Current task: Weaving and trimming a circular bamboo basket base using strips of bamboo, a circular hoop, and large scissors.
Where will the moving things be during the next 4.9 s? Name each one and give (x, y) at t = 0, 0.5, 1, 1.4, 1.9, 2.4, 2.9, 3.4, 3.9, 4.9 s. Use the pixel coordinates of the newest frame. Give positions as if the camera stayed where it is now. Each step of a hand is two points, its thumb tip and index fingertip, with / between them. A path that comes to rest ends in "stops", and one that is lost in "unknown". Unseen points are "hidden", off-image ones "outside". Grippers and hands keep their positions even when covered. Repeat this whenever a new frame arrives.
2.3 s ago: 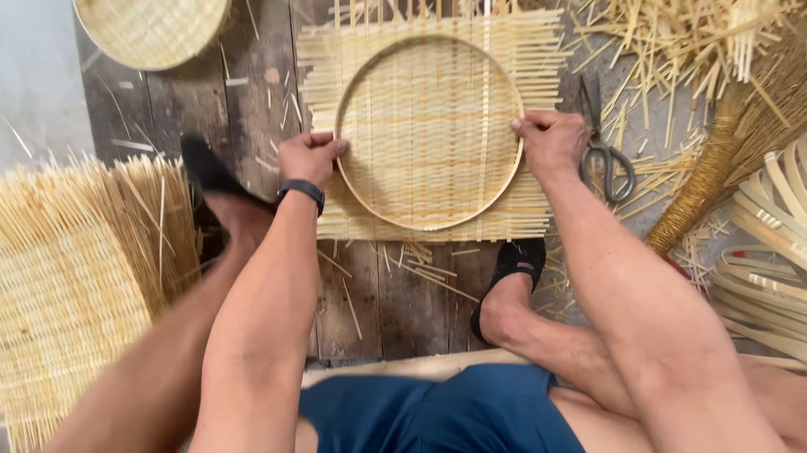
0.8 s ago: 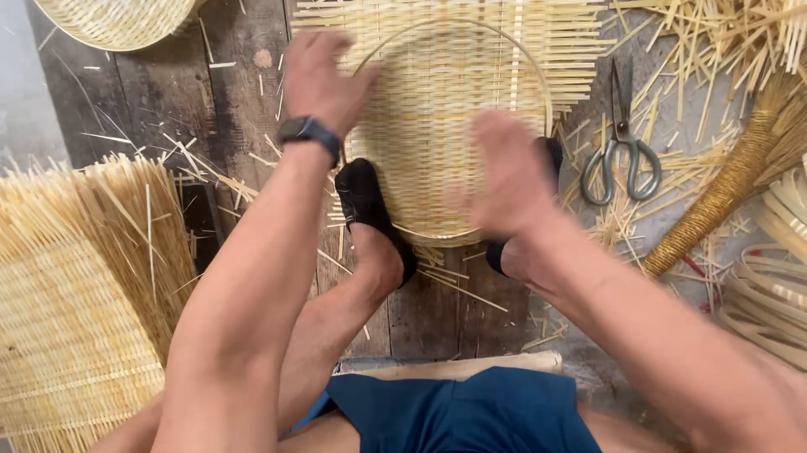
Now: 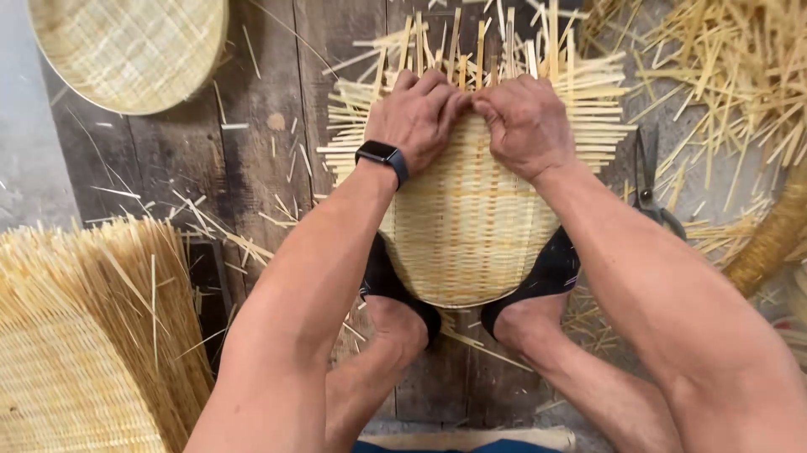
woven bamboo mat: (464, 195) (468, 202) (455, 205) (459, 179) (438, 203) (458, 181) (451, 218) (443, 214) (443, 222) (445, 221)
bamboo hoop: (464, 201) (468, 205) (455, 208) (459, 179) (438, 203) (460, 176) (451, 218) (443, 214) (443, 222) (445, 221)
large metal scissors: (647, 201) (647, 201) (647, 201) (647, 201) (647, 201) (647, 201) (647, 201) (617, 224) (608, 274) (557, 206)
left hand: (461, 94)/(451, 97) (463, 82)/(438, 111) (385, 115)/(380, 142) (340, 143)/(338, 145) (349, 201)/(336, 195) (273, 213)/(308, 194) (340, 172)/(339, 179) (496, 202)/(427, 155) (494, 242)/(424, 165) (492, 242)/(418, 173)
right hand: (474, 106)/(479, 103) (537, 111)/(531, 150) (535, 112)/(530, 154) (673, 134)/(679, 142) (576, 278)/(582, 254) (676, 210)/(639, 199) (613, 236)/(584, 222) (603, 262)/(626, 244) (584, 290)/(612, 286) (571, 223)/(582, 224)

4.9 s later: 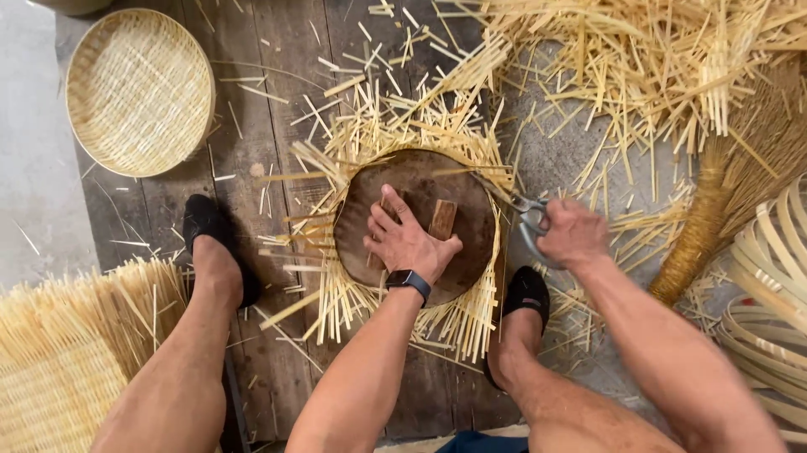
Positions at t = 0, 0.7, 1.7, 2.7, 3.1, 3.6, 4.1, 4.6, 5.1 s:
large metal scissors: (520, 206) (498, 184) (507, 195) (497, 178) (504, 187) (504, 187) (507, 189) stops
bunch of bamboo offcuts: hidden hidden hidden (507, 184) (526, 195) (521, 217) (534, 195) (519, 185) (521, 185)
left hand: (456, 242)/(380, 188) (450, 266)/(403, 185) (464, 261)/(383, 212) (441, 297)/(415, 204) (469, 253)/(398, 201) (461, 275)/(416, 201) (443, 290)/(428, 208) (429, 276)/(435, 214) (430, 274)/(437, 215)
right hand: (538, 221)/(552, 221) (511, 203)/(544, 181) (516, 212)/(540, 191) (514, 186)/(522, 175) (524, 203)/(536, 201) (515, 209)/(534, 173) (546, 204)/(558, 187) (513, 220)/(545, 197) (530, 212)/(539, 193)

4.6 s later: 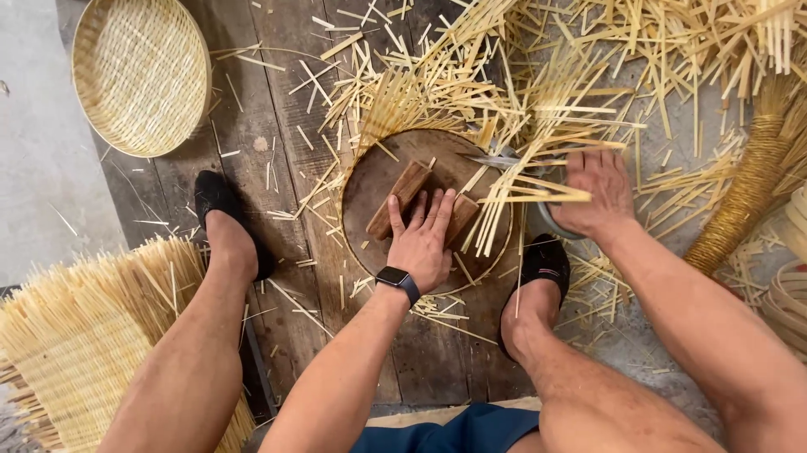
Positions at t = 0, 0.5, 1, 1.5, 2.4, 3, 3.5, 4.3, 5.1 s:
woven bamboo mat: (427, 213) (427, 213) (421, 216) (422, 217) (426, 218) (425, 219) (422, 222) stops
bamboo hoop: (427, 213) (427, 213) (421, 216) (422, 217) (426, 218) (425, 219) (422, 222) stops
round wooden mold with two handles: (427, 213) (427, 213) (421, 216) (422, 217) (426, 218) (425, 219) (422, 222) stops
large metal scissors: (527, 166) (529, 163) (522, 165) (511, 161) (495, 151) (525, 171) (529, 173) (511, 165) (515, 172)
bunch of bamboo offcuts: (542, 151) (546, 150) (551, 155) (543, 145) (535, 134) (538, 145) (548, 146) (542, 151) (539, 150)
left hand: (443, 254)/(446, 188) (444, 252)/(449, 189) (427, 257)/(455, 207) (445, 259)/(441, 213) (440, 269)/(456, 222) (421, 272)/(448, 243) (406, 278)/(438, 258) (473, 237)/(395, 193) (458, 278)/(417, 197)
right hand: (535, 191)/(572, 164) (556, 181)/(566, 158) (555, 186)/(568, 160) (541, 178)/(559, 170) (527, 167)/(541, 141) (553, 174)/(566, 166) (544, 175)/(554, 163) (530, 176)/(540, 147) (545, 173)/(553, 174)

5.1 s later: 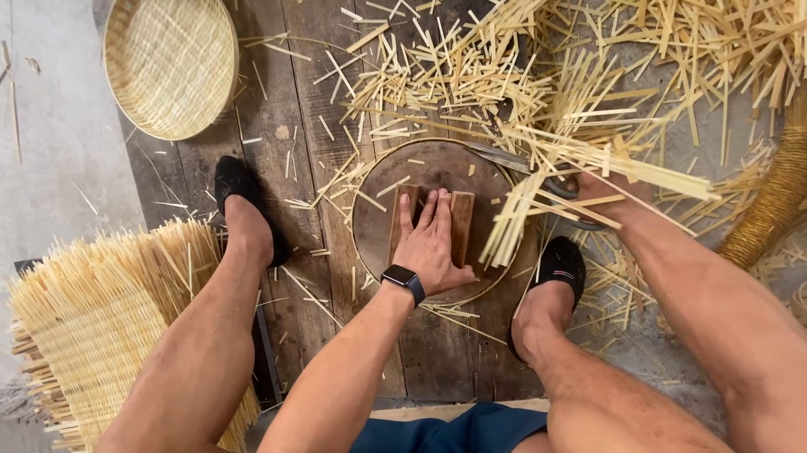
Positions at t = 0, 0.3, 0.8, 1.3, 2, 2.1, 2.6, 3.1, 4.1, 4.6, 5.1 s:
woven bamboo mat: (436, 221) (436, 223) (443, 225) (446, 224) (455, 231) (456, 227) (453, 228) (453, 222) (463, 192) (409, 175) (442, 153)
bamboo hoop: (436, 221) (436, 223) (443, 225) (446, 224) (455, 231) (456, 227) (453, 228) (453, 222) (463, 192) (409, 175) (442, 153)
round wooden mold with two handles: (436, 221) (436, 223) (443, 225) (446, 224) (454, 231) (456, 228) (453, 229) (454, 222) (464, 191) (447, 175) (508, 188)
large metal scissors: (536, 171) (514, 163) (523, 161) (707, 99) (643, 148) stops
bunch of bamboo offcuts: (561, 151) (555, 145) (565, 140) (722, 46) hidden hidden hidden hidden hidden hidden hidden
left hand: (474, 275)/(437, 192) (471, 275)/(439, 192) (433, 279)/(472, 222) (443, 278)/(475, 219) (504, 160)/(492, 157) (505, 163)/(494, 158) (393, 176)/(380, 176) (378, 221)/(367, 225) (451, 269)/(440, 274) (422, 265)/(392, 221) (432, 210)/(406, 155)
right hand: (566, 174)/(574, 175) (551, 172)/(554, 145) (563, 181)/(569, 143) (658, 78)/(664, 90) (533, 227)/(544, 221) (530, 225)/(538, 223) (526, 247)/(546, 250) (529, 246)/(542, 251) (540, 225)/(556, 217) (440, 205)/(462, 173) (525, 210)/(514, 189)

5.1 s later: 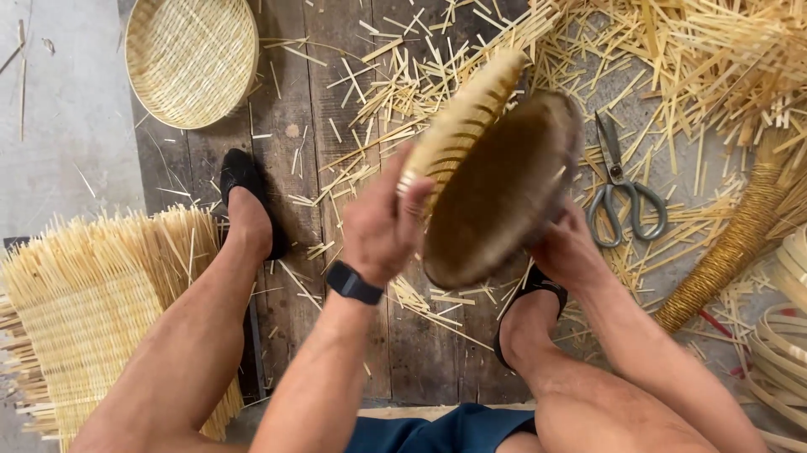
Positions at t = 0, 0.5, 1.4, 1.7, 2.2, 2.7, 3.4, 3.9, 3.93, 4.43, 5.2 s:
woven bamboo mat: (462, 132) (378, 151) (462, 170) (462, 159) (170, 41) (186, 48) (211, 52) stops
bamboo hoop: (462, 132) (378, 151) (462, 170) (462, 159) (170, 41) (186, 48) (211, 52) stops
round wooden mold with two handles: (502, 189) (487, 195) hidden hidden (429, 162) (429, 162) (429, 162) (429, 162) (429, 162) hidden hidden
woven bamboo mat: (88, 330) (88, 330) (88, 330) (88, 330) (88, 330) (88, 330) (104, 331) outside outside (465, 158) (477, 154)
left hand: (438, 197)/(416, 149) (254, 160)/(285, 162) (422, 273)/(453, 248) (416, 269)/(434, 241) (215, 109)/(219, 95) (230, 112)/(227, 95) (193, 318)/(150, 321) (170, 295)/(163, 266) (179, 292)/(174, 259) (466, 264)/(471, 225) (379, 170)/(371, 163)
right hand: (515, 213)/(504, 195) (518, 249)/(510, 233) (545, 269)/(533, 260) (539, 262)/(529, 252) (541, 261)/(533, 252) (548, 261)/(539, 254) (534, 256)/(525, 247) (532, 247)/(524, 239) (533, 244)/(525, 236) (552, 171)/(551, 164) (567, 170)/(575, 153)

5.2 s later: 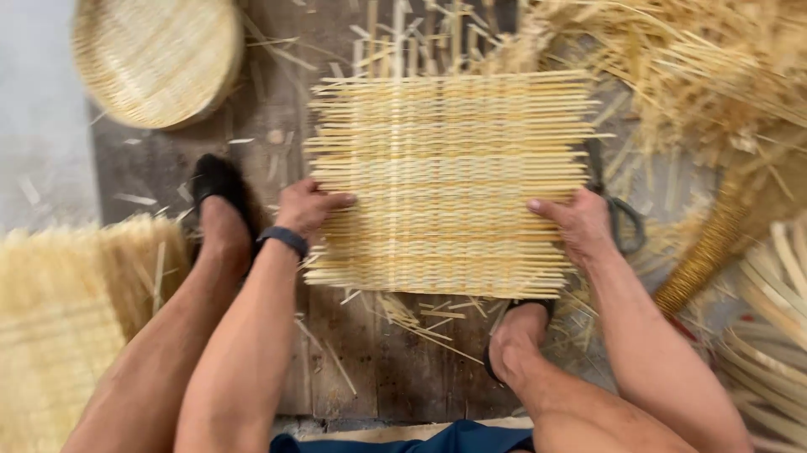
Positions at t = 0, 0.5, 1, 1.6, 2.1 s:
woven bamboo mat: (448, 182) (424, 184) (453, 186) stops
bamboo hoop: hidden outside (729, 247) (450, 159) (433, 167)
left hand: (349, 197)/(340, 189) (346, 203)/(325, 188) (407, 168)/(378, 128) (280, 151)/(317, 181) (307, 166)/(324, 165)
right hand: (535, 204)/(541, 187) outside unknown

